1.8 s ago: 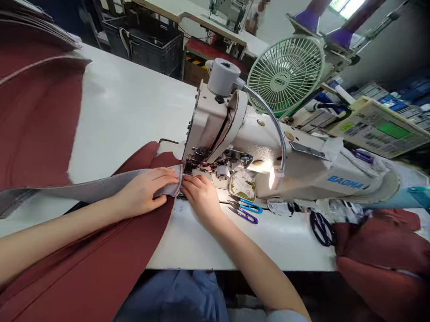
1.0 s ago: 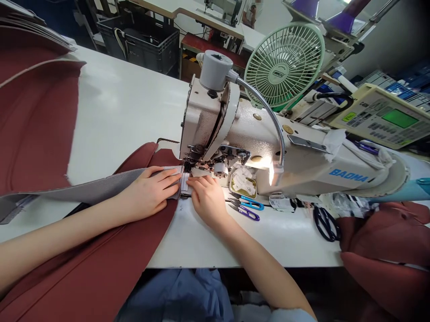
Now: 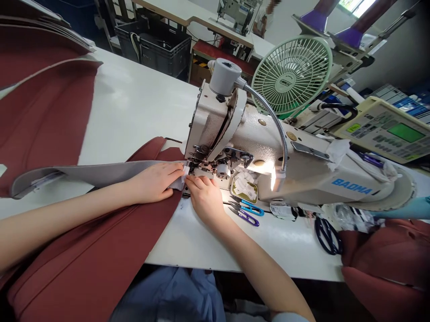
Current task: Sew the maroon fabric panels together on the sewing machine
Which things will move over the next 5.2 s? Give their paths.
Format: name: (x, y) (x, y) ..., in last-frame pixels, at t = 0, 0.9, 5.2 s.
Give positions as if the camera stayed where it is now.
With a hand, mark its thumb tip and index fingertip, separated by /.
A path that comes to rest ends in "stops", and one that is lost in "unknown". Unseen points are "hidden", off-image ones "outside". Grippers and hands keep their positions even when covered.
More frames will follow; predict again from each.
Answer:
sewn maroon fabric assembly: (101, 250) (105, 252) (141, 182)
left hand: (171, 185)/(184, 176) (178, 208)/(187, 180) unknown
right hand: (191, 188)/(183, 180) (194, 189)/(188, 181) (171, 175)/(152, 166)

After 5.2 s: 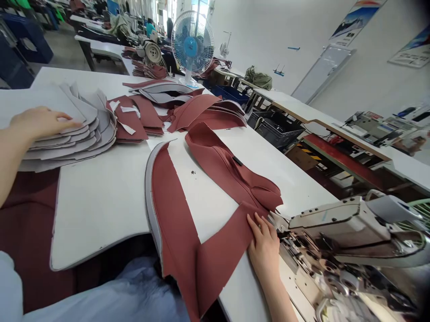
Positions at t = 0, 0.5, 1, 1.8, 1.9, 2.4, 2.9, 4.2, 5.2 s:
sewn maroon fabric assembly: (232, 219) (228, 218) (224, 178) (224, 170) (226, 169) (233, 173) (241, 177) (248, 181) (250, 180)
wide grey-backed maroon panel: (47, 103) (100, 163) (182, 258) (190, 256) (192, 258) (197, 253) (207, 255) (215, 257) (228, 251)
right hand: (257, 235)/(247, 215) (255, 235)/(245, 215) (245, 251)/(240, 231) (240, 248)/(239, 247) (241, 248)/(239, 246) (248, 257)/(244, 252) (251, 272)/(250, 268) (254, 276)/(249, 271) (247, 293)/(244, 298)

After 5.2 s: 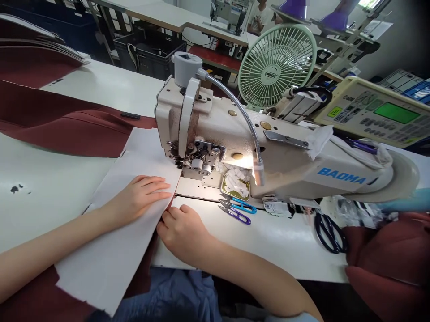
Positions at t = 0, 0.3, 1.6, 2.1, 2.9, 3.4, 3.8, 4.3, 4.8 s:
sewn maroon fabric assembly: (74, 130) (82, 124) (82, 127) (83, 125) (86, 123) (76, 122) (75, 119) (68, 122) (72, 122)
wide grey-backed maroon panel: (121, 219) (127, 202) (127, 197) (128, 196) (130, 195) (131, 193) (135, 179) (136, 168) (142, 163)
small white label: hidden hidden (170, 186) (171, 185) (172, 184) (171, 183) (171, 176) (169, 162) hidden
left hand: (154, 194)/(170, 196) (163, 183)/(174, 185) (162, 183)/(175, 177) unknown
right hand: (166, 225)/(166, 230) (171, 210)/(171, 214) (180, 194)/(180, 196) unknown

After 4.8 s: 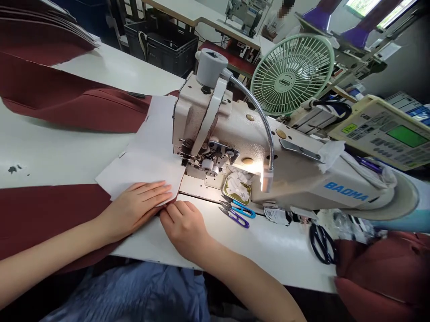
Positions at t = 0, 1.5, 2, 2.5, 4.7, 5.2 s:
sewn maroon fabric assembly: (84, 107) (79, 108) (64, 106) (57, 105) (59, 171) (45, 176)
wide grey-backed maroon panel: (149, 157) (164, 114) (165, 111) (165, 111) hidden hidden
left hand: (158, 206)/(172, 196) (176, 168)/(179, 170) (179, 160)/(180, 163) (180, 163)/(178, 167) (143, 177)/(157, 166) unknown
right hand: (166, 213)/(166, 221) (178, 187)/(172, 178) stops

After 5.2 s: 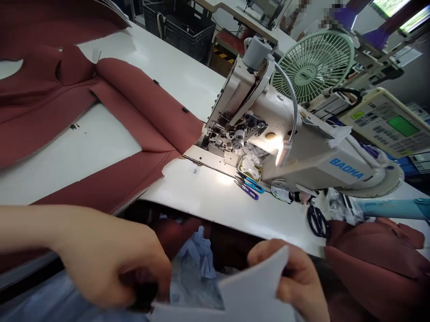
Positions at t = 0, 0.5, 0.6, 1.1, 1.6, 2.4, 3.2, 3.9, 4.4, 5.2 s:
sewn maroon fabric assembly: (138, 125) (138, 125) (138, 125) (140, 108) (151, 117) (155, 121) (158, 122) (161, 122) (165, 122) (167, 126)
curved grey-backed maroon strip: (245, 295) (146, 80) (162, 98) (196, 104) (197, 115) (196, 117) (196, 115) (198, 114) (192, 119) (190, 112)
right hand: (266, 290)/(248, 271) (174, 146)/(179, 149) (174, 132)/(176, 134) (181, 154)/(177, 142) (185, 168)/(178, 157) (189, 170)/(182, 159) (190, 170)/(185, 157) (194, 166)/(189, 155) (198, 163)/(192, 151) (198, 162)/(197, 151)

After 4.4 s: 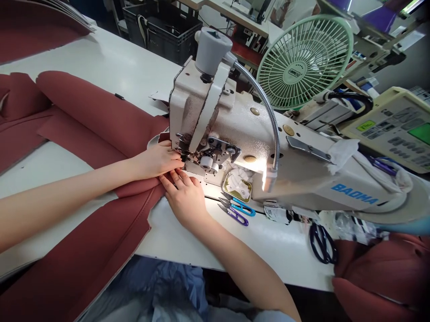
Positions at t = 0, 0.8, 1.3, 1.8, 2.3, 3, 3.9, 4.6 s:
sewn maroon fabric assembly: (111, 148) (114, 151) (113, 154) (111, 158) (108, 163) (105, 152) stops
curved grey-backed maroon strip: (160, 134) (157, 126) (144, 121) (127, 115) (102, 106) (102, 106) (102, 106) (116, 85)
right hand: (167, 188)/(161, 173) (169, 185)/(169, 172) (225, 197)/(221, 187) (246, 194)/(244, 197) (190, 184)/(187, 185) (182, 173)/(184, 181) (182, 177)/(185, 182) (186, 177)/(184, 179)

